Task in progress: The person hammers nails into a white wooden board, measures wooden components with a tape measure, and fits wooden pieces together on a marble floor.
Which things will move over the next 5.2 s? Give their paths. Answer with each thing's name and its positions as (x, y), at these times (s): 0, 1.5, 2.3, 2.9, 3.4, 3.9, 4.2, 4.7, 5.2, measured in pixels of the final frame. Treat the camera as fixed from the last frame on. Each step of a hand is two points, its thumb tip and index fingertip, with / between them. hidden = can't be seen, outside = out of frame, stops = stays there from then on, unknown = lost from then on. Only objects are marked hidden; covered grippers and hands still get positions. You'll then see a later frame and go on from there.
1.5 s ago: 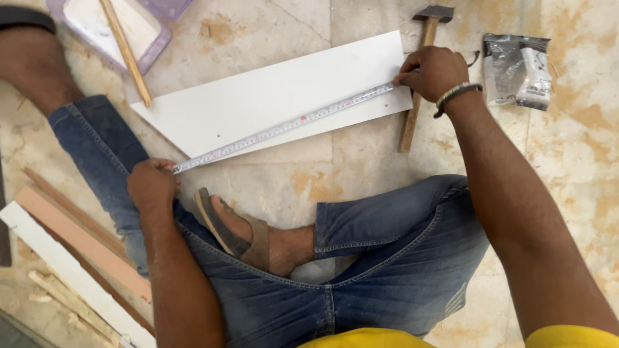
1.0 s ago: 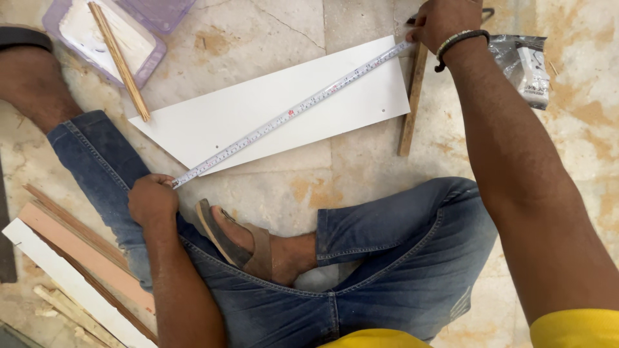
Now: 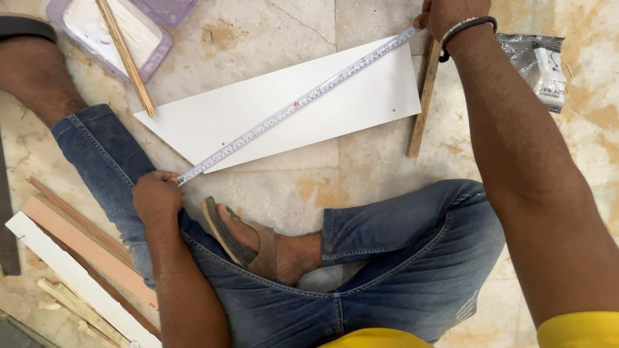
white and blue tape measure: (437, 23) (419, 28) (441, 69) (450, 107) (459, 97) (459, 96) (459, 97) (432, 35) (434, 24)
left hand: (172, 179)/(179, 180) (165, 169)/(171, 171) (198, 165)/(180, 150) (204, 158)/(205, 170) (204, 160)/(206, 168) (205, 159)/(206, 168) (205, 158)/(204, 167) (207, 154)/(205, 166) (210, 153)/(208, 165)
right hand: (416, 21)/(427, 19) (418, 23)/(426, 22) (433, 59)/(443, 55) (427, 104)/(435, 100) (432, 98)/(440, 94) (431, 97)/(439, 93) (433, 99)/(441, 95) (417, 27)/(417, 28) (416, 4)/(426, 11)

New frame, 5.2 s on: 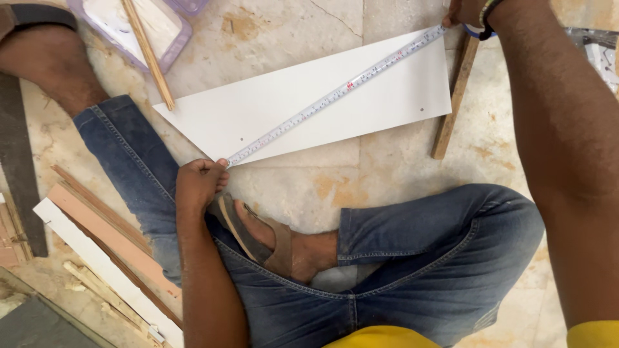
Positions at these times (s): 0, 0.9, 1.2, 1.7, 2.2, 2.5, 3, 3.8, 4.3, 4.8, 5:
white and blue tape measure: (468, 27) (484, 46) (485, 48) (475, 55) (479, 51) (480, 53) (492, 125) (452, 162) (434, 179) (435, 173) (455, 165)
left hand: (225, 159)/(223, 171) (226, 162)/(223, 172) (223, 165)/(224, 171) (226, 165)/(226, 172) (228, 168)/(228, 175) (225, 168)/(226, 175) (224, 158)/(224, 164) (227, 159)/(228, 170) (216, 157)/(217, 167) (199, 149)/(200, 154) (247, 141)/(245, 136)
right hand: (447, 2)/(459, 9) (462, 24)/(483, 18) (462, 25)/(484, 14) (455, 26)/(470, 23) (457, 31)/(476, 22) (457, 30)/(471, 25) (479, 90)/(486, 90) (436, 136)/(441, 134) (406, 162)/(406, 160) (413, 160)/(407, 159) (429, 147)/(421, 148)

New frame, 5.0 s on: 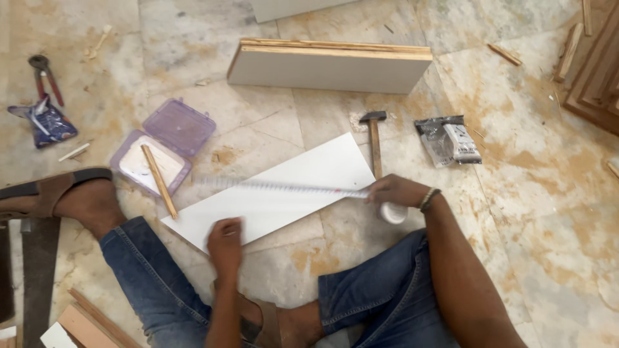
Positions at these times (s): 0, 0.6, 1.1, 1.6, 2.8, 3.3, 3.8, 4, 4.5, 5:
white and blue tape measure: (393, 211) (392, 179) (389, 181) (389, 187) (312, 176) (310, 180) (310, 180) (311, 181) (376, 138) (373, 135)
left hand: (237, 224)/(236, 221) (309, 217)/(272, 188) (308, 217)/(272, 189) (310, 217)/(274, 187) (303, 204)/(273, 183) (306, 206)/(274, 185) (306, 207)/(273, 185) (306, 208)/(274, 186) (302, 216)/(271, 194) (302, 214)/(272, 192)
right hand: (369, 201)/(366, 205) (387, 156)/(378, 155) (384, 157)/(375, 156) (380, 164)/(375, 167) (282, 174)/(300, 184) (279, 175)/(297, 186) (280, 176)/(297, 185) (282, 177)/(299, 185) (351, 131)/(364, 130) (350, 126)/(359, 125)

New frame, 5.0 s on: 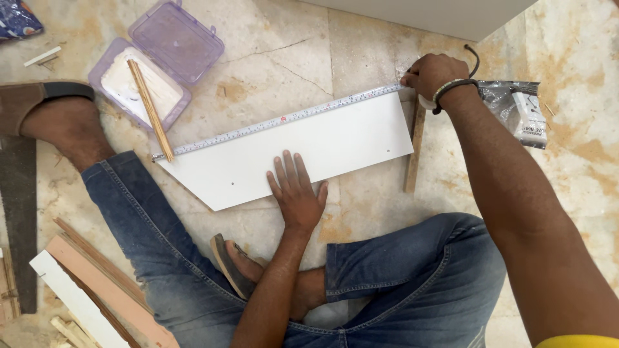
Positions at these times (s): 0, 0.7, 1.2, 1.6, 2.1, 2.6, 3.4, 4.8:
white and blue tape measure: (428, 100) (430, 218) (433, 183) (450, 192) stops
wooden-handled hammer: (418, 126) (418, 126) (418, 126) (418, 126) (418, 126) (418, 126) (418, 126) (433, 120)
left hand: (326, 184)/(295, 156) (322, 197)/(298, 166) (235, 180)/(209, 173) (232, 173)/(199, 178) (224, 180)/(195, 180) (305, 200)/(262, 176) (326, 193)/(290, 163) (317, 199)/(320, 193)
right hand: (401, 83)/(412, 81) (390, 191)/(389, 185) (435, 146)/(441, 145) (425, 134)/(434, 126) (426, 128)/(431, 131) (488, 140)/(486, 147) (514, 105)/(514, 108) (430, 146)/(445, 135)

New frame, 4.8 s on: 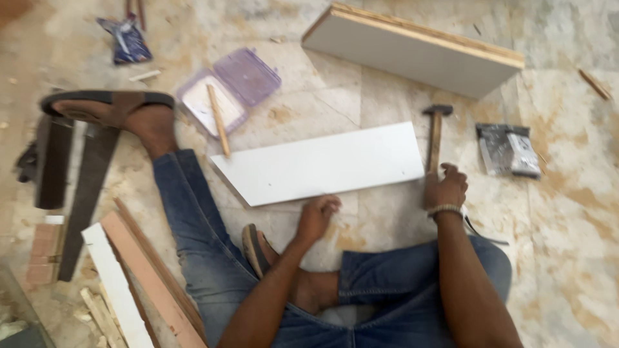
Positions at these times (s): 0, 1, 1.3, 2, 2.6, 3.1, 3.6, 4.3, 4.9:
wooden-handled hammer: (434, 155) (425, 178) (405, 168) (398, 168) (400, 175) (393, 175) (385, 180) (464, 167) (489, 195)
left hand: (332, 206)/(336, 202) (379, 147)/(378, 145) (380, 148)/(379, 147) (379, 147)/(376, 146) (362, 146)/(354, 150) stops
right hand: (431, 175)/(444, 169) (410, 207)/(408, 195) (398, 203)/(398, 187) (397, 206)/(394, 194) (399, 206)/(395, 197) (400, 200)/(394, 195) (387, 204)/(386, 200) (414, 199)/(416, 190) (436, 196)/(437, 190)

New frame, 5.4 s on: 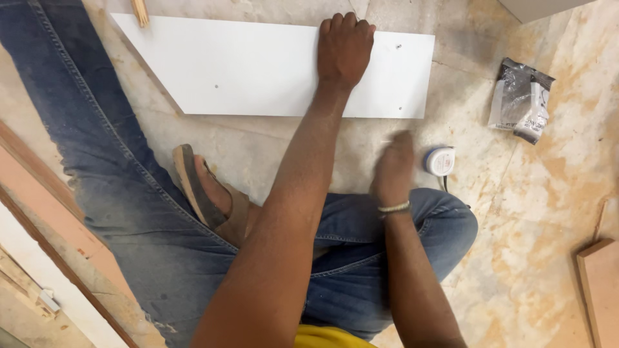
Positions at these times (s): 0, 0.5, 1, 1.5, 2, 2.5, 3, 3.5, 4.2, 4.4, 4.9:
wooden-handled hammer: (451, 134) (395, 103) (409, 100) (424, 96) (576, 92) outside outside outside outside (573, 48) (270, 55)
small metal nail: hidden hidden hidden hidden hidden hidden hidden (511, 109) (234, 84) hidden hidden
left hand: (372, 29)/(360, 36) (373, 27)/(361, 34) (371, 27)/(360, 33) (369, 23)/(358, 29) (407, 133)/(410, 98) (507, 115)/(512, 108) (494, 104)/(495, 102) (501, 112)/(508, 105) (254, 67)/(251, 59) (225, 34)/(219, 20) (222, 3)/outside
right hand: (397, 137)/(397, 131) (392, 135)/(390, 129) (384, 140)/(382, 133) (409, 139)/(405, 132) (516, 119)/(518, 108) (607, 159)/(617, 156) outside (616, 135)/outside (606, 119)/(609, 122) (493, 104)/(491, 96) (278, 145)/(263, 114)

